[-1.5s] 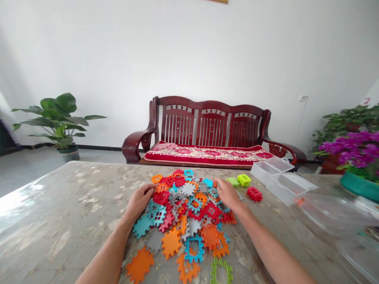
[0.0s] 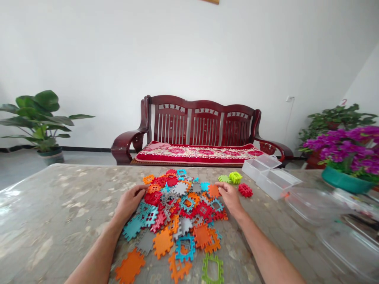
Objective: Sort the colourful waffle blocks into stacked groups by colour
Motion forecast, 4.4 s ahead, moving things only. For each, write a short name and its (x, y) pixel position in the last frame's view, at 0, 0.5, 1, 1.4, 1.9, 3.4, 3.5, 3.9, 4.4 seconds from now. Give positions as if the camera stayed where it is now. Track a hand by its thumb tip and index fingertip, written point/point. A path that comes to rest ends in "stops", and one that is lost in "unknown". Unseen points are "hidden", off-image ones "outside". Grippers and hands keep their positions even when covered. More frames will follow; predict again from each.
small solid orange waffle block: (214, 191) (206, 195) stops
red window waffle block: (204, 210) (204, 210) (204, 210) (204, 210) (204, 210) (204, 210) (204, 210) (204, 205) (221, 191)
right hand: (219, 189)/(214, 185) (220, 190)/(213, 187) (231, 193)/(229, 183) (228, 194)/(227, 186) (208, 194)/(204, 187) (213, 196)/(208, 189) (211, 199)/(207, 193) (206, 208)/(200, 203) (224, 189)/(219, 183)

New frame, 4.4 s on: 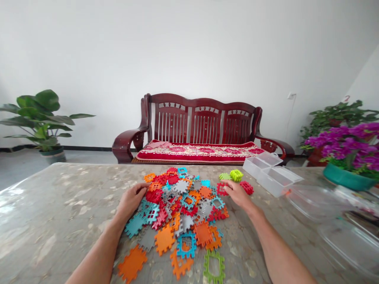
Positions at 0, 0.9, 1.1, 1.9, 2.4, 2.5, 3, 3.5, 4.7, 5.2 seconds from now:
red window waffle block: (222, 189) (220, 192) (221, 193) (225, 187) (246, 183) stops
right hand: (225, 187)/(220, 181) (220, 196)/(218, 185) (221, 196)/(218, 183) (224, 190)/(222, 177) (245, 184)/(248, 175) (244, 184)/(249, 176) (243, 184)/(251, 178) (238, 184)/(242, 175) (221, 203)/(220, 203) (211, 209)/(209, 205)

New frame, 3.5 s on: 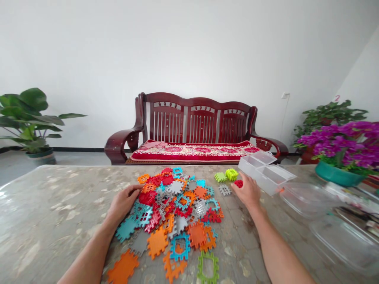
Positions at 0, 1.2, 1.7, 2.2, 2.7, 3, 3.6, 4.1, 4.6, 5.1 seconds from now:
solid grey waffle block: (201, 207) (201, 207) (201, 207) (200, 209) (217, 186) (225, 188) (225, 188) (224, 187) (224, 188) (229, 187)
right hand: (233, 184)/(237, 175) (217, 203)/(215, 203) (206, 210)/(204, 205) (204, 220)/(201, 207) (221, 184)/(216, 182) (231, 184)/(226, 181) (224, 192)/(225, 186) (224, 190)/(226, 185) (223, 189)/(221, 184) (201, 199)/(199, 187)

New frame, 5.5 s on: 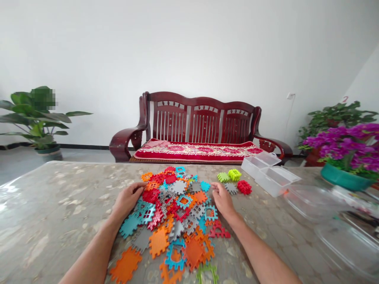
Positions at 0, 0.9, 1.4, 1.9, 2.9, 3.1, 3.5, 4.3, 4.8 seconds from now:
small solid orange waffle block: (200, 197) (200, 197) (200, 197) (200, 198) (220, 183) (222, 184) (212, 185) (216, 185) (205, 180)
right hand: (215, 192)/(209, 184) (208, 191)/(208, 189) (213, 187)/(209, 189) (200, 205)/(197, 194) (218, 186)/(220, 178) (221, 187)/(221, 178) (211, 189)/(212, 177) (216, 190)/(216, 178) (215, 188)/(211, 179)

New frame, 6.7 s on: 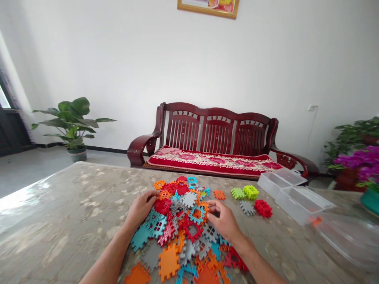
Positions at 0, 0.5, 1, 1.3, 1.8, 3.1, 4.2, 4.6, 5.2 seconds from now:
orange window waffle block: (204, 207) (225, 195) (223, 198) (225, 198) (223, 201) (226, 207) stops
left hand: (155, 197)/(159, 195) (155, 197)/(159, 195) (155, 197)/(159, 195) (155, 197)/(160, 195) (155, 197)/(159, 195) (157, 193)/(158, 188) (165, 202)/(167, 193) stops
right hand: (210, 215)/(206, 205) (234, 198)/(231, 195) (227, 203)/(226, 195) (224, 202)/(225, 193) (225, 204)/(222, 202) (209, 212)/(202, 207) (249, 207)/(246, 194) (259, 210)/(265, 198) (264, 207)/(268, 200)

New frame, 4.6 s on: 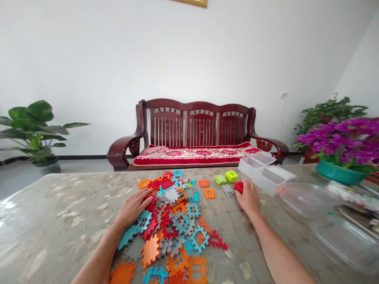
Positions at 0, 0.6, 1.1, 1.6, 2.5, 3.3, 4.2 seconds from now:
red window waffle block: (239, 186) (243, 185) (249, 185) stops
stack of red waffle blocks: (239, 189) (243, 187) (250, 188) stops
right hand: (238, 190)/(243, 180) (243, 187)/(246, 181) (233, 189)/(233, 181) (233, 191)/(234, 188) (231, 181)/(227, 171) (235, 179)/(229, 170) (213, 181)/(208, 176)

